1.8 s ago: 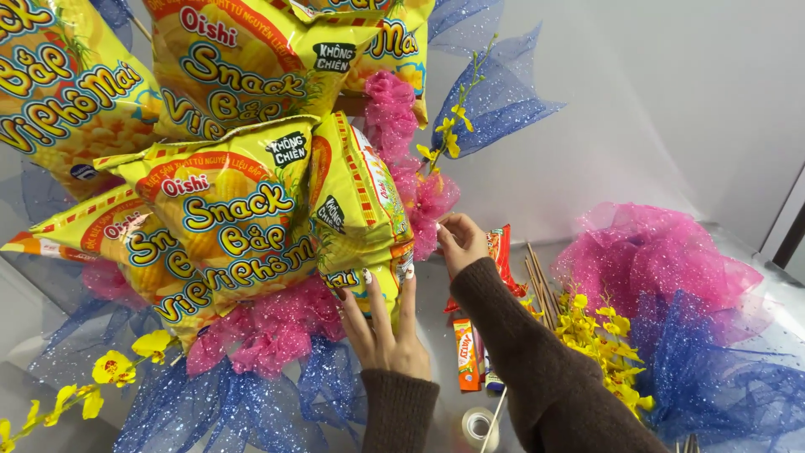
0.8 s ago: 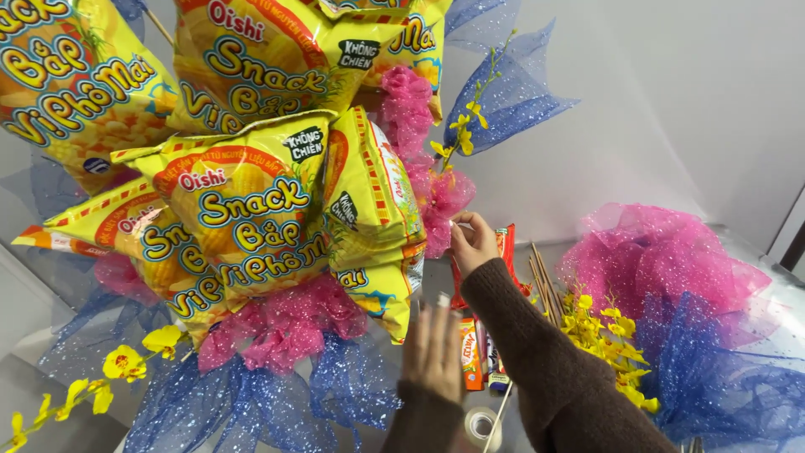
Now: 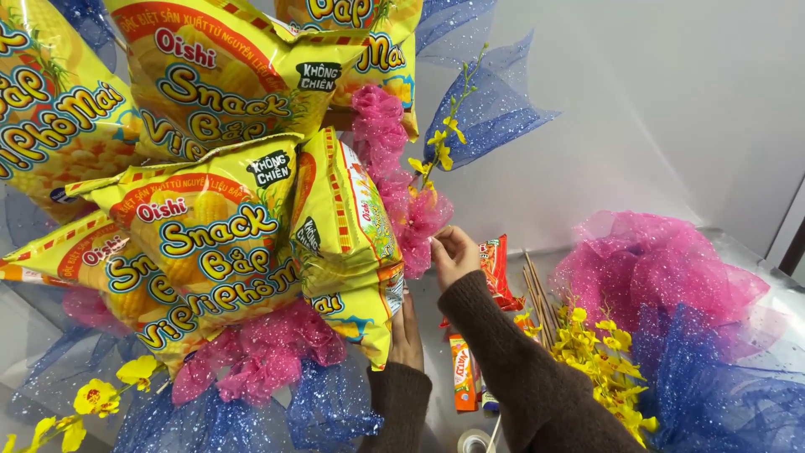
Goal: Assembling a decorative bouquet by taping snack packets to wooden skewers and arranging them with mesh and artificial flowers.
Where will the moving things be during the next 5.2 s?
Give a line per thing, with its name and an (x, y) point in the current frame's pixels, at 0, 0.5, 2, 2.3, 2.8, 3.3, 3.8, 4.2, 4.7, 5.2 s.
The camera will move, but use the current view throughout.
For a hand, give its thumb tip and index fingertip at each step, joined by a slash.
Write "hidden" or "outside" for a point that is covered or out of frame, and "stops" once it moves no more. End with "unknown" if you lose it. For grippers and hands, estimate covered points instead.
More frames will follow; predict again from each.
wooden skewer with pink mesh tuft: (421, 226) (421, 226) (419, 243) stops
left hand: (394, 336)/(404, 298) (394, 329)/(404, 297) outside outside outside outside outside (470, 433)/(477, 420) (419, 397)/(434, 360) (398, 370)/(407, 341)
right hand: (431, 243)/(430, 241) (440, 234)/(440, 234) (759, 420)/(737, 381) outside/(801, 433) outside outside outside (567, 371)/(557, 368) (411, 299)/(410, 280) (411, 278)/(411, 281)

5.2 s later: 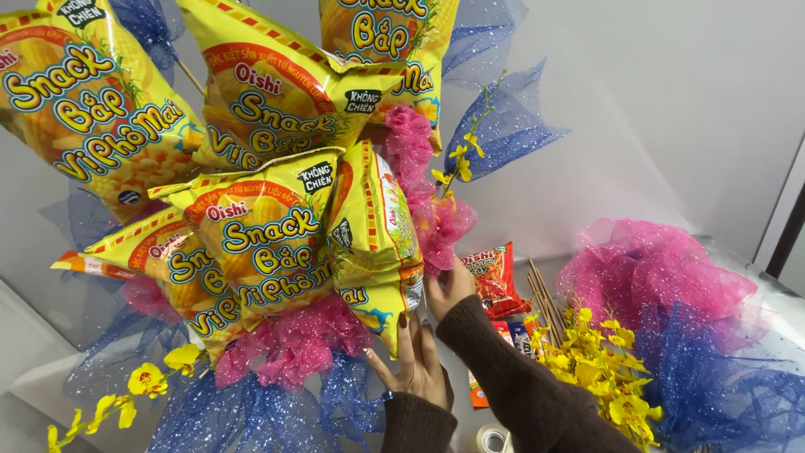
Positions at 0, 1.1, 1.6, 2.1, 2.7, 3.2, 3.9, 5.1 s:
wooden skewer with pink mesh tuft: (443, 233) (444, 224) (455, 218) (465, 214) (481, 199) (560, 150) (613, 406) outside
pink glitter mesh piece: (455, 218) (458, 202) (478, 189) (497, 177) (537, 132) (689, 57) (681, 263) outside
pink glitter mesh piece: hidden hidden hidden hidden (508, 169) (630, 105) (627, 295) outside
left hand: (415, 355)/(425, 328) (443, 335)/(433, 293) (441, 348)/(435, 302) (433, 346)/(430, 295) (435, 346)/(434, 296) (434, 357)/(430, 296) (520, 450)/(526, 426) outside
right hand: (428, 272)/(429, 275) (431, 248)/(427, 239) (444, 233)/(445, 225) (460, 232)/(454, 218) (482, 191)/(488, 183) (584, 128)/(599, 96) (627, 348)/(609, 346) outside

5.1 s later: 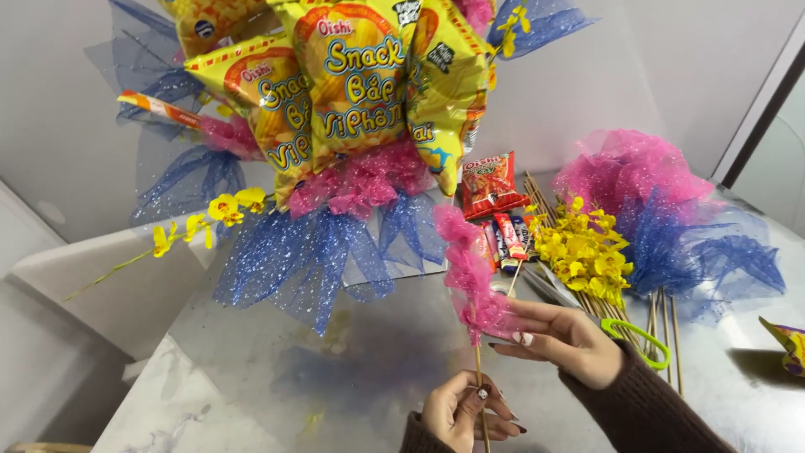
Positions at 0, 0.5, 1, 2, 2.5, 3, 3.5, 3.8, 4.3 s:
wooden skewer with pink mesh tuft: (475, 325) (463, 337) (476, 341) (503, 377) (437, 366) (460, 352) (475, 333) (471, 338) (473, 346)
pink glitter mesh piece: (455, 230) (435, 231) (465, 239) (512, 286) (544, 303) (542, 321) (531, 331) (523, 338) (516, 362)
pink glitter mesh piece: (470, 269) (457, 277) (478, 283) (523, 329) (436, 323) (463, 313) (481, 306) stops
left hand: (486, 383)/(495, 395) (469, 383)/(480, 393) (470, 386)/(487, 404) (471, 424)/(486, 439) (434, 411)/(447, 420) (468, 378)/(454, 394) (491, 344)/(491, 360) (496, 354)/(496, 352) (479, 377)/(480, 388)
right hand: (523, 341)/(496, 302) (484, 341)/(477, 333) (518, 310)/(508, 296) (533, 288)/(520, 274) (548, 318)/(551, 300) (553, 337)/(540, 314) (541, 345)/(532, 344) (522, 359)/(534, 354) (510, 368)/(497, 363)

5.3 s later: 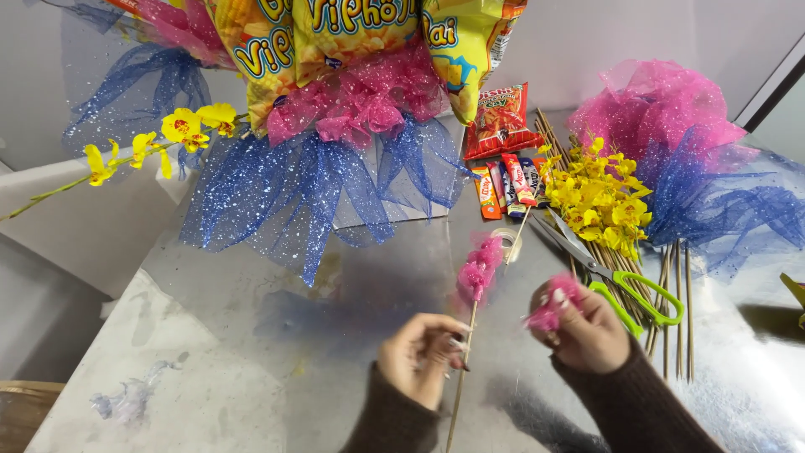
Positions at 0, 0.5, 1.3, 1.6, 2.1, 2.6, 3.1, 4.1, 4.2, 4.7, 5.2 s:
pink glitter mesh piece: (553, 305) (539, 314) (562, 306) (558, 323) (621, 344) (738, 321) (724, 327) stops
scrap of clear tape with pink fibres: hidden hidden (455, 332) (475, 341) (509, 339) (560, 344) (583, 321) (610, 354) (603, 353) (539, 352) (263, 360)
left hand: (450, 337)/(464, 333) (482, 343)/(480, 370) (438, 339)/(452, 357) (448, 338)/(469, 357) (479, 334)/(502, 343) (527, 333)/(540, 351) (583, 339)/(572, 340) (592, 357)/(581, 346) (582, 355)/(578, 346) (534, 351)/(530, 343) (256, 357)/(254, 337)
right hand: (552, 301)/(543, 312) (550, 298)/(538, 298) (581, 292)/(555, 282) (570, 308)/(555, 294) (612, 332)/(600, 284) (736, 306)/(734, 317) (735, 323)/(754, 302) (617, 370)/(615, 364) (610, 374)/(614, 365) (574, 368)/(562, 332) (446, 373)/(426, 336)

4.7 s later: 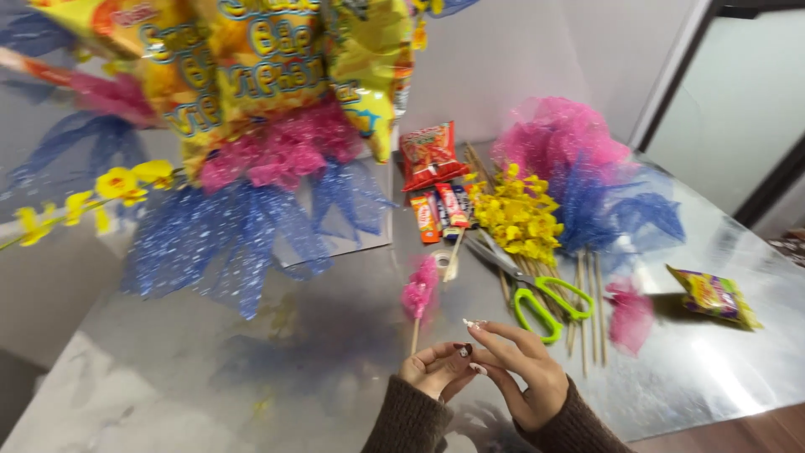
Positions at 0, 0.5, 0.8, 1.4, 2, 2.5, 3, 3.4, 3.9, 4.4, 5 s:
wooden skewer with pink mesh tuft: (416, 317) (416, 317) (416, 317) (416, 317) (416, 317) (417, 321) (444, 312) (457, 316) (471, 312) (463, 306) (460, 305)
pink glitter mesh piece: (425, 276) (425, 276) (425, 276) (425, 276) (425, 276) (423, 277) (461, 265) (482, 272) (500, 265) (507, 272) (523, 270)
scrap of clear tape with pink fibres: (467, 354) (217, 393) (100, 427) (88, 437) (103, 446) stops
left hand: (465, 355)/(464, 348) (203, 396)/(200, 377) (82, 449)/(61, 438) (63, 450)/(67, 444) (177, 370)/(186, 337) (420, 338)/(406, 341) (422, 348)/(429, 348) (432, 356)/(437, 354) (441, 352)/(449, 351) (446, 330)/(444, 317) (451, 311)/(456, 313)
right hand: (489, 361)/(474, 330) (382, 383)/(360, 350) (359, 392)/(337, 370) (343, 401)/(319, 388) (388, 365)/(369, 351) (489, 319)/(475, 303) (495, 257)/(480, 247) (494, 271)/(487, 259) (517, 254)/(513, 253) (505, 280)/(496, 255) (527, 268)/(525, 269)

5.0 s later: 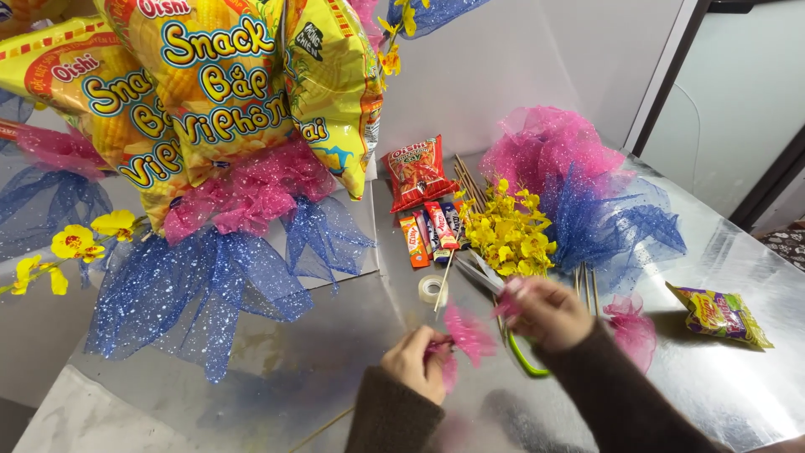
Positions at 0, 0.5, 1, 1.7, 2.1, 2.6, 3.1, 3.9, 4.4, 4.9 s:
wooden skewer with pink mesh tuft: (447, 342) (447, 330) (451, 337) (434, 342) (430, 346) (430, 350) (423, 366) (416, 365) (418, 363) (426, 361)
pink glitter mesh piece: (512, 299) (528, 285) (507, 304) (493, 336) (484, 341) (465, 337) (473, 320) (465, 326) (463, 323) (490, 308)
left hand: (438, 348)/(443, 350) (441, 342)/(441, 334) (496, 332)/(482, 335) (457, 360)/(459, 367) (442, 362)/(443, 366) (435, 366)/(439, 372) (409, 381)/(419, 394) (406, 374)/(418, 405) (415, 375)/(429, 403) (390, 364)/(414, 371)
right hand: (516, 299)/(514, 299) (538, 287)/(522, 268) (518, 313)/(504, 291) (493, 328)/(484, 328) (483, 328)/(490, 345) (464, 331)/(461, 336) (481, 307)/(474, 312) (471, 314)/(466, 323) (467, 316)/(473, 313) (497, 298)/(482, 297)

